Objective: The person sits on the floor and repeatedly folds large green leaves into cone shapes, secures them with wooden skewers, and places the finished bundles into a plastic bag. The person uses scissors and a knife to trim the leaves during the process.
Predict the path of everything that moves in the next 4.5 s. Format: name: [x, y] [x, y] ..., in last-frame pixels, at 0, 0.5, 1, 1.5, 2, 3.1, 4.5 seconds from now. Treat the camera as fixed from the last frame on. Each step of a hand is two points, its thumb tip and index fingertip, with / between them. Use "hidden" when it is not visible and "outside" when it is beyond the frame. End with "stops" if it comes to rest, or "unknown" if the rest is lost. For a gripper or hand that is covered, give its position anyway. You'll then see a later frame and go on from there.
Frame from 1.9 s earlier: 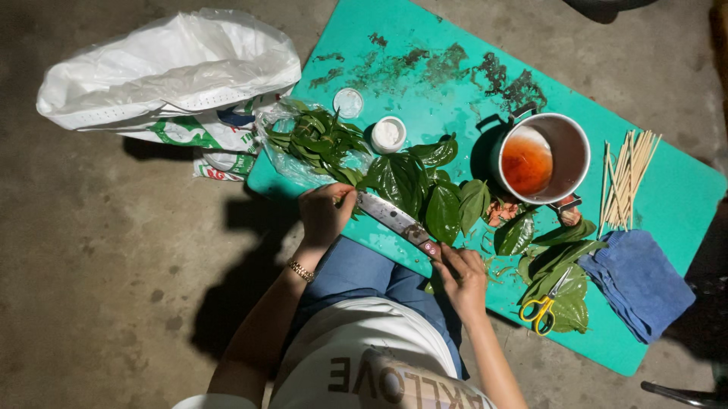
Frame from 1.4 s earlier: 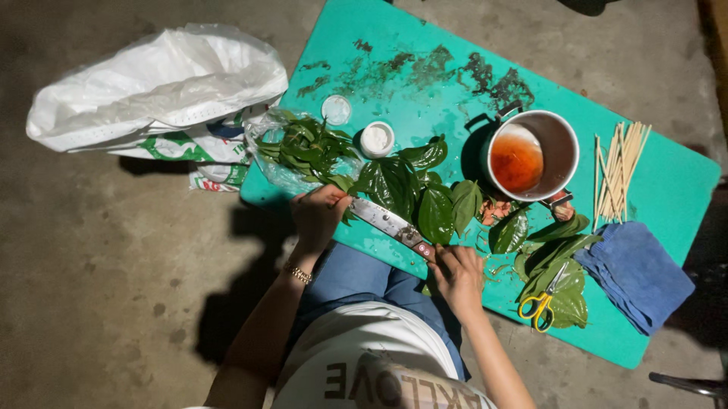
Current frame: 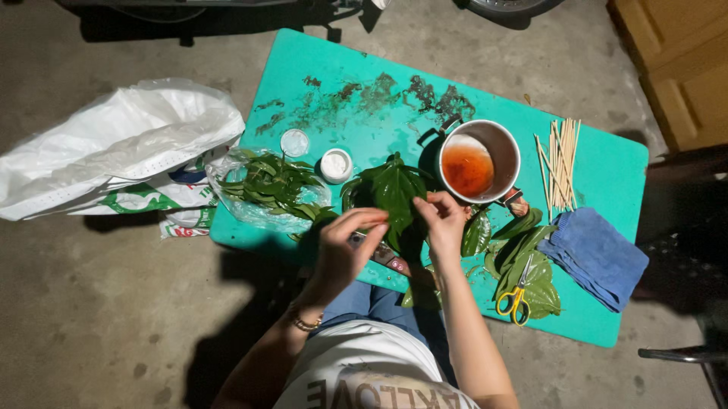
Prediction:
yellow-handled scissors: [518, 292] [518, 292] [518, 292] [518, 292] [518, 292] [506, 282] [417, 227]
large trimmed green leaf: [395, 195] [402, 210] [405, 224] [406, 226] [392, 225] [409, 227] [301, 209]
left hand: [381, 230]/[381, 217] [386, 217]/[396, 207] [393, 232]/[401, 212] [379, 235]/[393, 220] [374, 234]/[389, 227] [411, 233]/[402, 233] [296, 221]/[306, 215]
right hand: [418, 200]/[424, 204] [420, 233]/[422, 226] [422, 238]/[431, 231] [422, 237]/[428, 233] [410, 236]/[416, 232] [484, 264]/[486, 264] [427, 249]/[436, 236]

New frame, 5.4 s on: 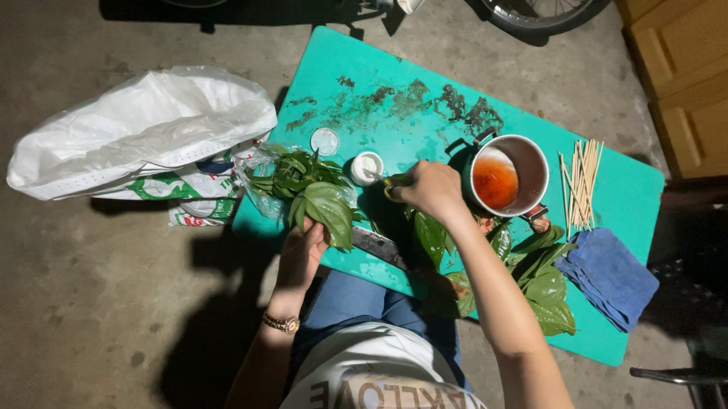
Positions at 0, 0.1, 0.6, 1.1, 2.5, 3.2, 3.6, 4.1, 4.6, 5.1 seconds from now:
yellow-handled scissors: [387, 182] [391, 183] [405, 245] [423, 245] [565, 290] [551, 295] stops
large trimmed green leaf: [323, 211] [324, 210] [356, 202] [379, 199] [471, 227] [462, 220] [458, 217] [458, 225] [450, 228] [445, 227]
left hand: [318, 226]/[323, 209] [318, 225]/[324, 207] [347, 217]/[357, 202] [367, 214]/[374, 207] [458, 235]/[471, 229] [458, 226]/[457, 223] [451, 228]/[454, 225] [453, 238]/[457, 227] [446, 248]/[450, 241] [443, 247]/[445, 239]
right hand: [394, 193]/[407, 185] [405, 194]/[416, 189] [417, 265]/[423, 255] [428, 262]/[437, 252] [532, 287]/[534, 283] [474, 251]/[487, 238] [464, 252]/[472, 237] [466, 270]/[470, 256] [459, 255]/[470, 261] [463, 249]/[465, 237]

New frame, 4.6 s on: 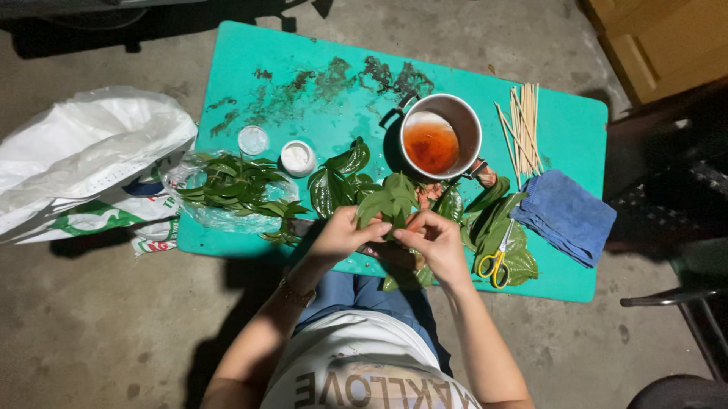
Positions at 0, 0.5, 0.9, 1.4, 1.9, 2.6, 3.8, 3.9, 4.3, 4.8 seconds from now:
large trimmed green leaf: [384, 208] [382, 208] [378, 204] [373, 198] [372, 205] [375, 213] [373, 223] [371, 214] [365, 204] [361, 209]
left hand: [385, 228]/[390, 221] [384, 228]/[386, 219] [379, 224]/[380, 211] [370, 219]/[372, 206] [369, 220]/[378, 212] [373, 235]/[378, 221] [368, 237]/[374, 226] [369, 235]/[377, 223] [360, 214]/[359, 203] [356, 221]/[360, 212]
right hand: [397, 234]/[409, 237] [403, 226]/[404, 214] [399, 222]/[399, 209] [387, 229]/[388, 219] [386, 223]/[395, 217] [404, 222]/[404, 191] [381, 226]/[382, 215] [383, 229]/[380, 213] [375, 223]/[380, 216] [376, 225]/[376, 214]

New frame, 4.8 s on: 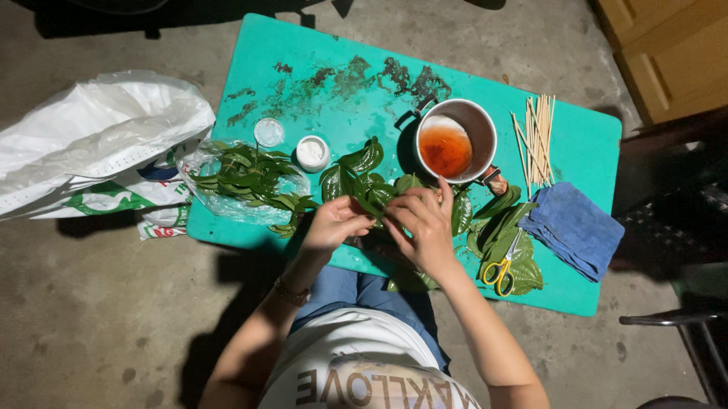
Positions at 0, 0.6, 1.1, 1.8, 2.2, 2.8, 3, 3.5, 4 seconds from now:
knife with wooden handle: [373, 244] [373, 244] [373, 244] [373, 244] [373, 244] [363, 241] stops
large trimmed green leaf: [373, 206] [375, 203] [379, 203] [357, 218] [338, 264] [374, 258] [377, 259] [363, 256] [363, 256]
left hand: [366, 217]/[370, 209] [362, 210]/[365, 204] [359, 206]/[365, 203] [347, 221]/[347, 216] [331, 273]/[331, 269] [296, 227]/[291, 218] [297, 225]/[291, 216] [295, 223]/[290, 218] [295, 219]/[290, 218]
right hand: [387, 221]/[389, 211] [382, 222]/[381, 213] [387, 223]/[390, 211] [358, 229]/[359, 217] [343, 275]/[345, 268] [382, 271]/[384, 262] [383, 269]/[385, 260] [383, 272]/[380, 261] [385, 271]/[379, 260]

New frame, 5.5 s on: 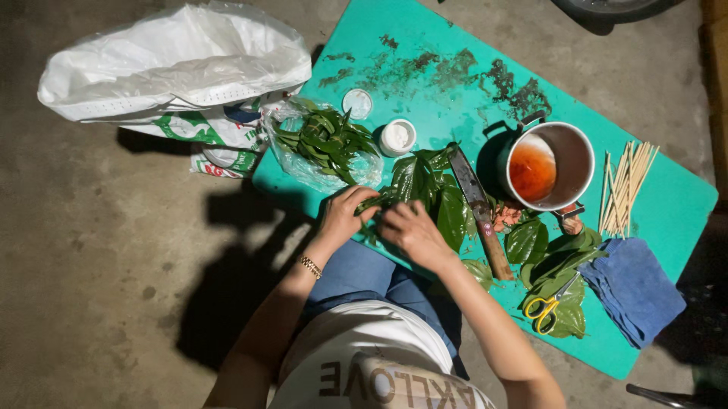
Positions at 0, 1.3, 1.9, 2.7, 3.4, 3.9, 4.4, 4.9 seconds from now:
large trimmed green leaf: [375, 206] [372, 212] [366, 207] [395, 216] [493, 227] [555, 248] [633, 299] [592, 314]
left hand: [376, 208]/[375, 193] [373, 217]/[375, 206] [369, 222]/[371, 190] [387, 227]/[388, 189] [496, 236]/[501, 226] [557, 254]/[557, 249] [604, 242]/[616, 234] [605, 161]/[602, 161]
right hand: [393, 239]/[383, 231] [385, 218]/[381, 197] [380, 217]/[377, 199] [398, 229]/[403, 209] [496, 247]/[526, 239] [564, 265]/[596, 260] [632, 311]/[645, 308] [593, 329]/[605, 324]

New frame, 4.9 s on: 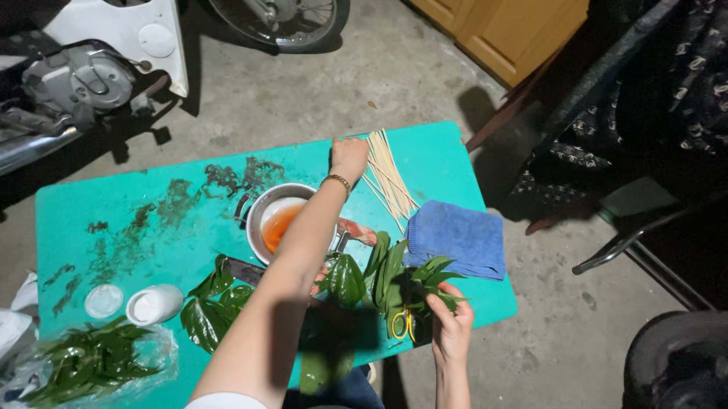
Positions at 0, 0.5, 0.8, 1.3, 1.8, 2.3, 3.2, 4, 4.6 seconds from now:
large trimmed green leaf: [432, 279] [403, 267] [351, 272] [266, 372] [244, 374] [241, 348] [227, 328] outside outside
wooden skewer: hidden [370, 183] [326, 258] [207, 371] [180, 398] [204, 386] [226, 347] outside outside
left hand: [359, 152]/[359, 153] [363, 185]/[358, 179] [330, 263]/[330, 257] [172, 361]/[168, 376] [178, 402]/[192, 369] outside [169, 388]/[196, 339] outside/[181, 387] outside
right hand: [432, 298]/[439, 284] [403, 285]/[419, 252] [358, 295]/[352, 257] [280, 390]/[252, 363] [239, 377]/[234, 364] [237, 347]/[235, 331] [235, 351]/[234, 326] outside outside/[183, 406]

